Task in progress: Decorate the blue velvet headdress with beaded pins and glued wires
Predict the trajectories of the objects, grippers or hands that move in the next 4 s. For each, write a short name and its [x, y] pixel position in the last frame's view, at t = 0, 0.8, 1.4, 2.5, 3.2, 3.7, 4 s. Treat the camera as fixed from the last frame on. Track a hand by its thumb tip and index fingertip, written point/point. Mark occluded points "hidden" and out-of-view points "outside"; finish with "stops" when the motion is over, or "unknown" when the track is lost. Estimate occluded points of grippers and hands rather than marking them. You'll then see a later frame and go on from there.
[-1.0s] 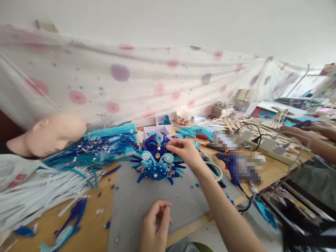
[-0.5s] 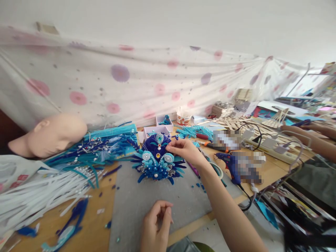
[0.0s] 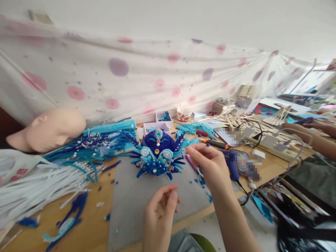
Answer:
thin silver wire with dark blue beads: [187, 149] [176, 189] [176, 189] [187, 192] [179, 136] [172, 143] [169, 148]
left hand: [177, 189]/[177, 188] [171, 190]/[174, 191] [171, 194]/[170, 200] [189, 199]/[181, 202] [144, 174]/[146, 171] [144, 174]/[145, 169] [144, 176]/[144, 169]
right hand: [185, 148]/[186, 152] [177, 184]/[176, 184] [177, 181]/[175, 182] [185, 185]/[186, 191] [180, 137]/[180, 137] [170, 144]/[170, 144] [164, 149]/[163, 151]

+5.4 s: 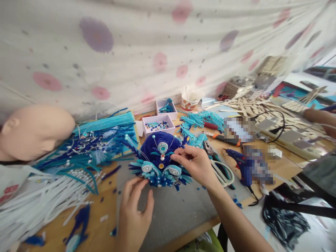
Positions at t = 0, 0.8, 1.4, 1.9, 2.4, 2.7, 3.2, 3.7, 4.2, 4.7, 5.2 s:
thin silver wire with dark blue beads: [174, 154] [178, 158] [172, 155] [170, 158] [169, 159] [175, 156] [172, 156] [185, 153] [179, 150] [179, 152] [175, 157]
left hand: [147, 189]/[149, 181] [144, 188]/[149, 181] [130, 206]/[137, 202] [132, 217]/[137, 220] [135, 215]/[140, 217] [133, 215]/[140, 216] [136, 219]/[142, 219] [150, 202]/[157, 201] [158, 192]/[163, 193] [157, 200]/[162, 202] [154, 202]/[161, 195]
right hand: [170, 156]/[175, 163] [176, 160]/[175, 157] [170, 159]/[177, 165] [167, 161]/[171, 163] [167, 162]/[172, 164] [172, 158]/[177, 158] [170, 159]/[176, 159] [185, 152]/[189, 156] [180, 148]/[181, 149] [176, 150]/[182, 153] [174, 158]/[177, 157]

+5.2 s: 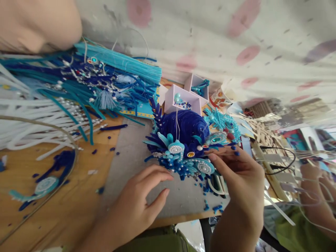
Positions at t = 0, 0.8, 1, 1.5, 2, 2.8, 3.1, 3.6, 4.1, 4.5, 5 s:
thin silver wire with dark blue beads: [211, 153] [213, 148] [217, 147] [224, 148] [226, 149] [215, 149] [217, 150] [213, 149] [209, 151] [208, 155] [217, 155]
left hand: [164, 185]/[175, 182] [162, 185]/[170, 187] [161, 186]/[168, 188] [159, 185]/[164, 186] [158, 185]/[162, 187] [159, 183]/[165, 184] [159, 183]/[169, 174] [160, 186]/[170, 173] [164, 182]/[170, 180] [201, 170]/[201, 158] unknown
right hand: [209, 153]/[213, 153] [209, 149]/[206, 148] [215, 148]/[210, 149] [221, 151]/[215, 152] [217, 152]/[219, 154] [211, 149]/[214, 154] [212, 151]/[216, 153] [208, 150]/[212, 152] [206, 153]/[209, 153] [206, 154]/[210, 156] [212, 156]/[221, 152]

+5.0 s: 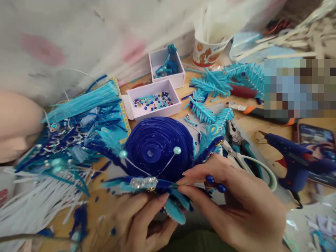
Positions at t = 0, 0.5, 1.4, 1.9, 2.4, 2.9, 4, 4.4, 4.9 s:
thin silver wire with dark blue beads: [185, 182] [176, 179] [172, 177] [206, 189] outside outside hidden hidden outside
right hand: [182, 182]/[185, 178] [176, 175]/[176, 175] [174, 175]/[183, 166] [204, 187]/[234, 165] unknown

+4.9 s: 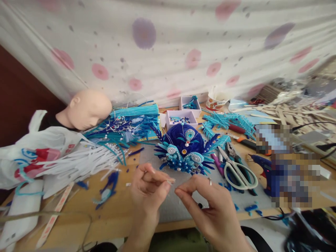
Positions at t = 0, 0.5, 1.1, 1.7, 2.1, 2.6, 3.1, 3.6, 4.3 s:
thin silver wire with dark blue beads: [174, 189] [174, 183] [173, 185] [173, 189] [173, 189] [175, 185] [172, 184] [169, 172] [173, 172]
left hand: [170, 178]/[155, 173] [175, 182]/[162, 155] [175, 182]/[157, 151] [168, 183]/[168, 183] [174, 186]/[170, 190] [173, 187]/[173, 185] [170, 179]/[168, 181] [167, 172]/[166, 174] [156, 171]/[156, 174]
right hand: [179, 190]/[182, 202] [178, 186]/[178, 191] [179, 189]/[175, 196] [174, 193]/[170, 196] [172, 191]/[177, 205] [175, 187]/[175, 205] [171, 183]/[173, 203] [170, 179]/[170, 194] [179, 170]/[180, 178]

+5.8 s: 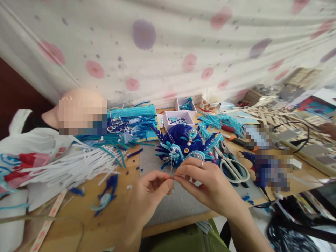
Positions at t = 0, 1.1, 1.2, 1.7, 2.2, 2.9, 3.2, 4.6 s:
thin silver wire with dark blue beads: [172, 170] [170, 167] [170, 167] [179, 174] [182, 176] [179, 175] [178, 170] [193, 173]
left hand: [173, 179]/[173, 181] [175, 177]/[175, 177] [176, 177]/[174, 178] [178, 183]/[179, 184] [185, 185]/[187, 186] [188, 179]/[188, 184] [189, 176]/[187, 183] [189, 169]/[194, 174]
right hand: [177, 177]/[174, 180] [180, 183]/[176, 192] [181, 184]/[176, 190] [183, 186]/[179, 204] [187, 194]/[186, 202] [194, 187]/[196, 204] [194, 186]/[192, 199] [202, 182]/[203, 193]

